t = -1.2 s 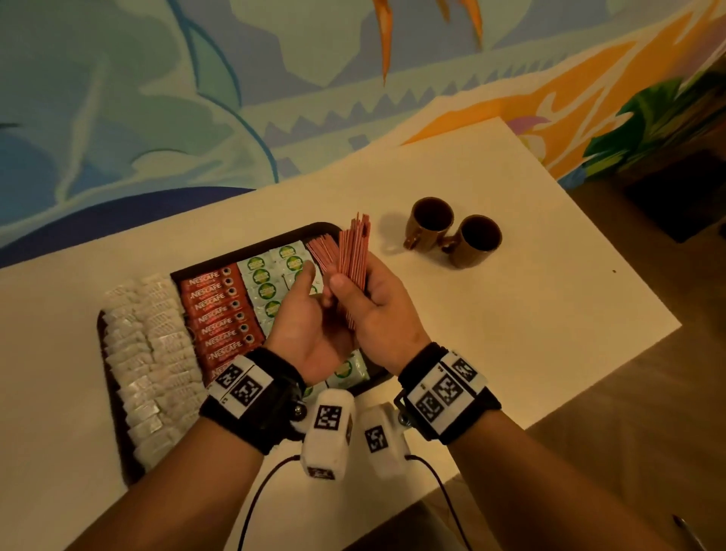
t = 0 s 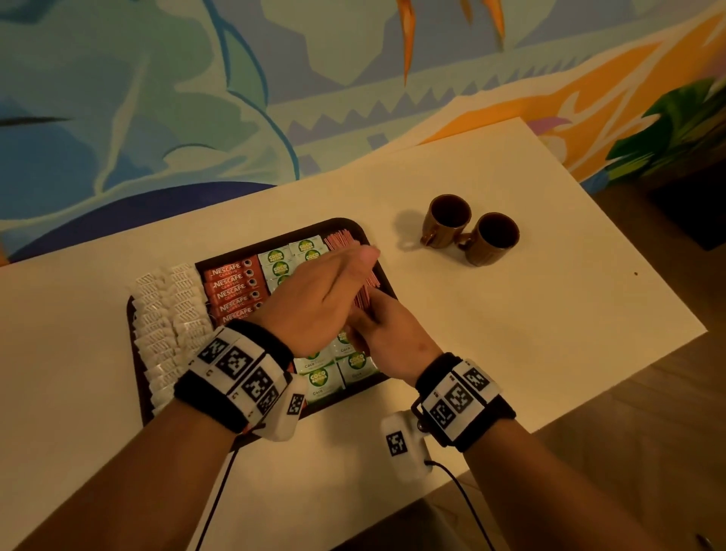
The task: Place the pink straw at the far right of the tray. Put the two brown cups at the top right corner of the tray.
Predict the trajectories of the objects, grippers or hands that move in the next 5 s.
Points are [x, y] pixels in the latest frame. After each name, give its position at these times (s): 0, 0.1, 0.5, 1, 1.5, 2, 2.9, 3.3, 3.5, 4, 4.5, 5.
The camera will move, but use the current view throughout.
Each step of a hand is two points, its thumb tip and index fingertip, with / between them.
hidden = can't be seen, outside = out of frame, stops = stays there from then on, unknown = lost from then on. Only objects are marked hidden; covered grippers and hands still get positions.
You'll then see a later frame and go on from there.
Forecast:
bundle of pink straws: [365, 290] [363, 293] [388, 302] [381, 310] [374, 318] [376, 322] [334, 263] stops
dark tray of sachets: [263, 327] [263, 327] [263, 327] [263, 327] [263, 327] [263, 327] [263, 327] [254, 335] [257, 333] [235, 300] [229, 272] [232, 268]
left hand: [366, 251]/[385, 245] [342, 241]/[364, 241] [331, 317]/[340, 308] [361, 335]/[378, 304] [350, 337]/[368, 310] [361, 339]/[376, 324] [207, 373]/[206, 347] [153, 424]/[151, 396] [147, 429]/[137, 414] [121, 391]/[115, 375] [115, 354]/[112, 341] [115, 349]/[114, 335]
right hand: [342, 305]/[346, 317] [349, 306]/[351, 319] [379, 313]/[387, 317] [378, 311]/[381, 312] [381, 312]/[391, 308] [387, 318]/[393, 319] [399, 327]/[411, 316] [406, 329]/[406, 321] [411, 329]/[408, 317] [377, 295]/[374, 287] [363, 273]/[363, 267] [359, 268]/[361, 265]

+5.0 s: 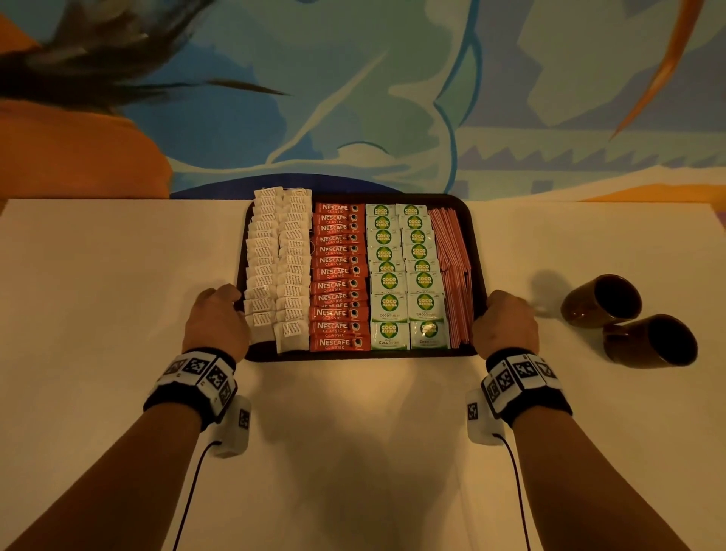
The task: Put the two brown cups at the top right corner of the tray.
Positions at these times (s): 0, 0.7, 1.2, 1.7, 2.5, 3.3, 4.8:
brown cup: [602, 301] [602, 301] [602, 301] [608, 301] [537, 245] [508, 210] [495, 199]
brown cup: [652, 342] [652, 342] [652, 342] [654, 341] [587, 290] [538, 252] [508, 240]
left hand: [236, 313]/[236, 298] [278, 321]/[264, 291] [558, 321]/[547, 258] [614, 330]/[609, 272] [556, 266]/[538, 227] [521, 227]/[522, 186] [501, 215]/[495, 179]
right hand: [485, 318]/[487, 315] [516, 353]/[545, 335] [679, 372]/outside [641, 352]/[693, 335] [586, 304]/[619, 264] [536, 270]/[571, 230] [511, 262]/[530, 219]

